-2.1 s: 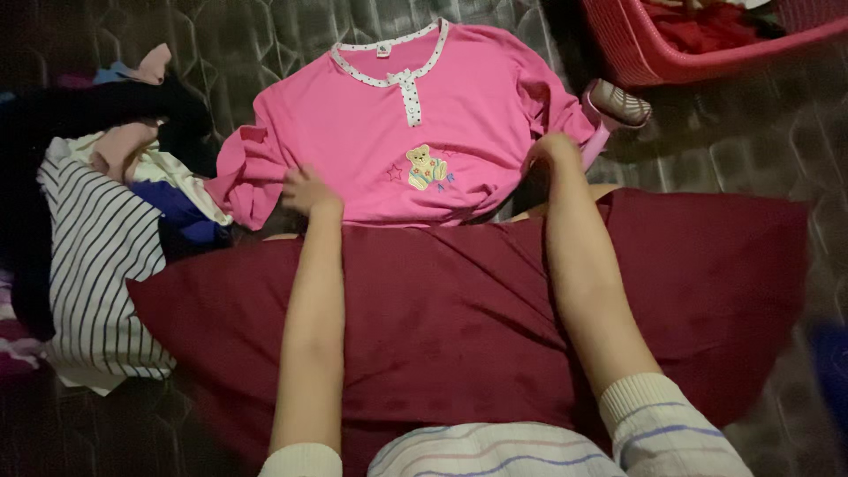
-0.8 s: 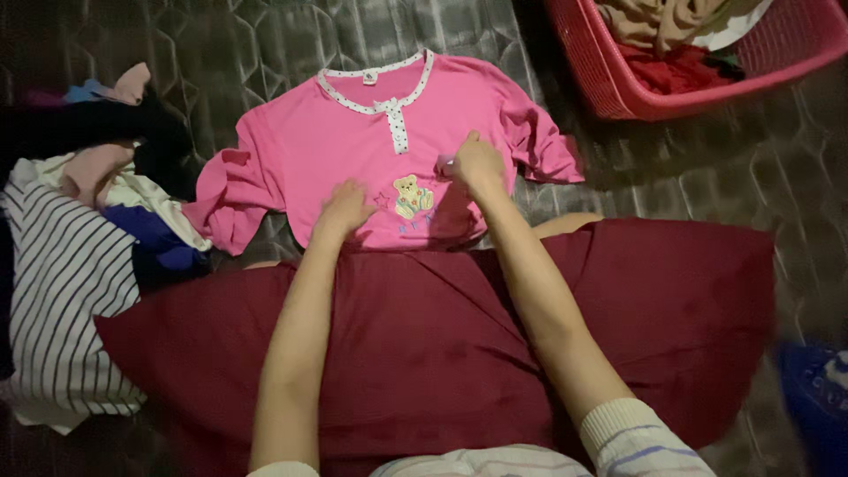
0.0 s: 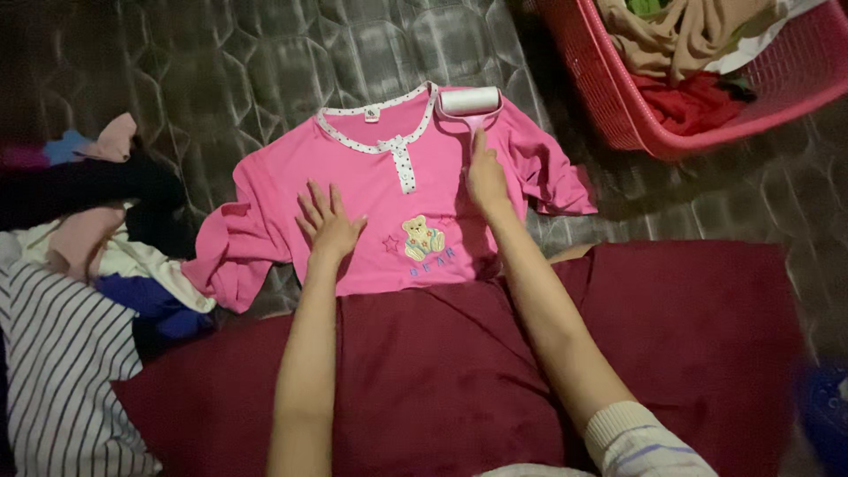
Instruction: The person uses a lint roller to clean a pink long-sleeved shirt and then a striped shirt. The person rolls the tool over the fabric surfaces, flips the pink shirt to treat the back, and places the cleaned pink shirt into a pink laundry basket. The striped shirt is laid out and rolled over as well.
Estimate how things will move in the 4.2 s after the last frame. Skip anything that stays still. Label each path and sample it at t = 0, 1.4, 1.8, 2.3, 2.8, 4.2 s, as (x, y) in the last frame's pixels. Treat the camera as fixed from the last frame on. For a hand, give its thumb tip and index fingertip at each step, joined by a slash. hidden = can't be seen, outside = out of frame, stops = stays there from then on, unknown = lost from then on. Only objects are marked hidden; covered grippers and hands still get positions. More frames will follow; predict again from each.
pink and white lint roller: (470, 107) (470, 152) (460, 118) (449, 104) (434, 100) (424, 175)
right hand: (468, 160)/(482, 122) (494, 165)/(492, 146) (479, 152)/(480, 122) (470, 150)/(473, 116) (455, 149)/(453, 101) (448, 172)/(442, 163)

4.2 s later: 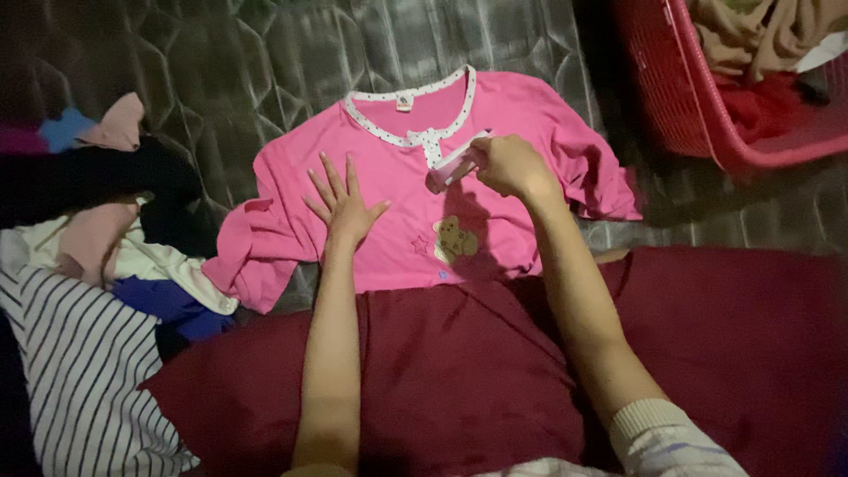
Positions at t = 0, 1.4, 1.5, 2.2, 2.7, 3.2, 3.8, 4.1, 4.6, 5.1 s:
pink and white lint roller: (457, 167) (333, 131) (328, 132) (331, 149) (319, 126) (312, 128) (360, 130) (364, 140) (359, 108) (400, 100)
left hand: (390, 207)/(345, 155) (294, 196)/(273, 160) (286, 194)/(273, 161) (305, 214)/(285, 179) (304, 213)/(284, 174) (306, 204)/(283, 172) (331, 198)/(302, 162) (337, 200)/(304, 159) (341, 199)/(293, 161) (383, 199)/(341, 147)
right hand: (479, 162)/(472, 152) (371, 181)/(351, 135) (359, 189)/(347, 137) (362, 207)/(349, 159) (351, 182)/(337, 138) (345, 183)/(329, 139) (385, 181)/(376, 135) (382, 177)/(376, 133) (400, 150)/(383, 106) (427, 159)/(417, 110)

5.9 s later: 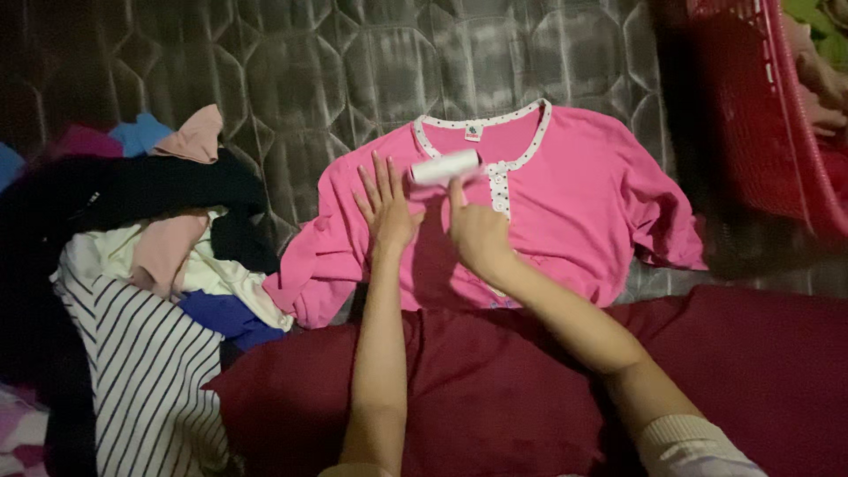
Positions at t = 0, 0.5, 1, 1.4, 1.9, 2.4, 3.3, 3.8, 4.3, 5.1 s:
pink and white lint roller: (447, 172) (448, 173) (506, 169) (476, 121) (481, 136) (556, 125) (519, 187) (518, 171) (551, 182) (566, 144)
left hand: (425, 216)/(386, 158) (421, 214)/(385, 158) (433, 214)/(383, 158) (447, 227)/(412, 165) (452, 230)/(421, 163) (486, 250)/(481, 178) (482, 250)/(479, 179) (472, 237)/(454, 164) (469, 233)/(453, 165) (450, 221)/(440, 180)
right hand: (465, 220)/(461, 171) (468, 215)/(461, 171) (530, 197)/(524, 160) (493, 178)/(492, 134) (501, 195)/(500, 148) (552, 185)/(565, 141) (535, 228)/(526, 184) (522, 208)/(530, 157) (560, 200)/(569, 167) (563, 183)/(573, 149)

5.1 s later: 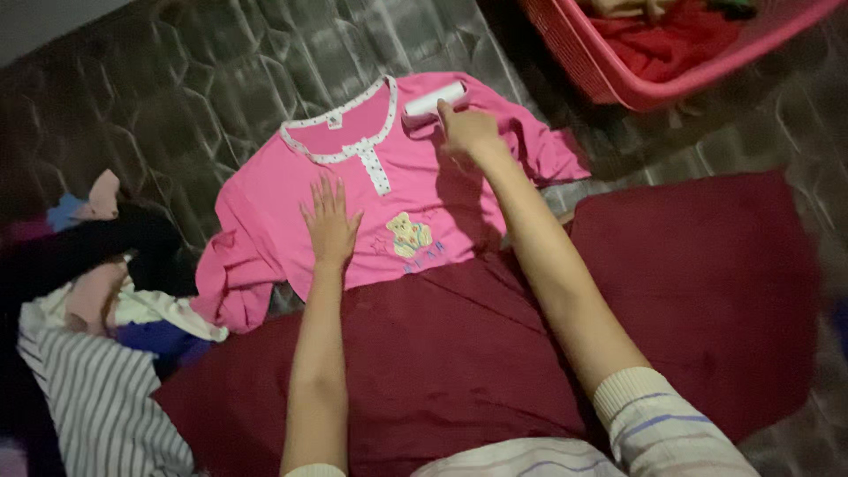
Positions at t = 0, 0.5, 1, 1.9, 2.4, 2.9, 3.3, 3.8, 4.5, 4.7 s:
pink and white lint roller: (435, 106) (443, 132) (489, 174) (411, 135) (436, 166) (478, 171) (492, 171) (487, 168) (480, 165) (495, 169)
left hand: (362, 212)/(336, 177) (375, 245)/(339, 192) (391, 226)/(404, 198) (421, 225)/(421, 220) (410, 233)/(379, 193) stops
right hand: (446, 144)/(445, 109) (463, 150)/(464, 127) (500, 161)/(497, 146) (437, 149)/(435, 123) (444, 150)/(446, 135) (475, 158)/(479, 144) (484, 161)/(488, 145) (481, 154)/(481, 141) (480, 151)/(478, 137) (486, 153)/(489, 139)

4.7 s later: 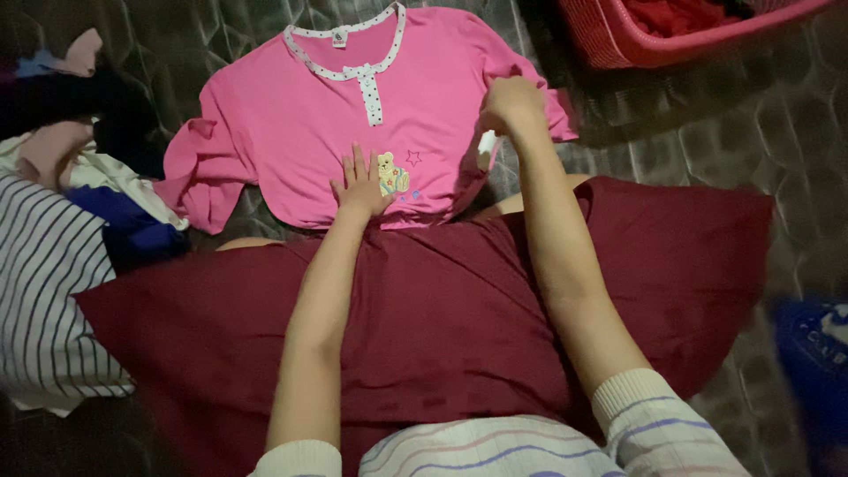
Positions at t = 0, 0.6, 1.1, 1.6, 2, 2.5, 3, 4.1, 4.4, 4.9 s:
pink and white lint roller: (488, 146) (453, 138) (443, 140) (401, 123) (359, 108) (366, 115) (371, 130) (328, 106) (335, 147) (320, 140)
left hand: (393, 200)/(371, 149) (391, 200)/(369, 150) (392, 199)/(368, 150) (372, 178)/(350, 144) (333, 197)/(298, 162) (317, 184)/(293, 172) (326, 175)/(294, 161) (291, 176)/(264, 140) (305, 186)/(254, 138) (305, 184)/(255, 138)
right hand: (483, 127)/(488, 115) (454, 120)/(454, 105) (437, 122)/(443, 109) (414, 130)/(421, 117) (375, 135)/(379, 110) (380, 133)/(383, 107) (379, 136)/(373, 120) (354, 170)/(334, 115) (353, 194)/(332, 136) (333, 188)/(316, 134)

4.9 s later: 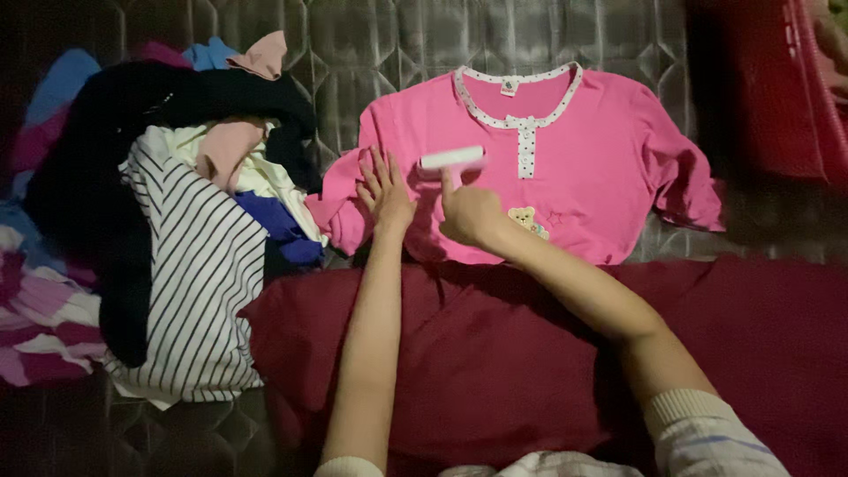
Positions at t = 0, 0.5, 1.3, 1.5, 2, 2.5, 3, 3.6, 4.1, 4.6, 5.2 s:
pink and white lint roller: (452, 163) (436, 132) (421, 106) (426, 125) (441, 96) (451, 114) (452, 118) (440, 170) (466, 201) (547, 217) (541, 208)
pink long-sleeved shirt with teddy bear: (519, 178) (519, 178) (519, 178) (519, 178) (519, 178) (519, 178) (519, 178) (540, 169) (567, 179) stops
left hand: (414, 199)/(385, 150) (406, 204)/(388, 148) (421, 197)/(388, 152) (410, 202)/(391, 158) (416, 206)/(389, 154) (423, 193)/(386, 140) (396, 179)/(386, 178) (392, 206)/(386, 200) (390, 195)/(384, 185) (400, 190)/(404, 181) (417, 202)/(421, 199)
right hand: (452, 210)/(450, 157) (441, 191)/(438, 140) (436, 172)/(426, 123) (439, 187)/(430, 137) (464, 160)/(455, 113) (471, 179)/(461, 125) (464, 173)/(452, 130) (470, 205)/(448, 181) (477, 211)/(466, 207) (532, 209)/(528, 196) (533, 188)/(540, 179)

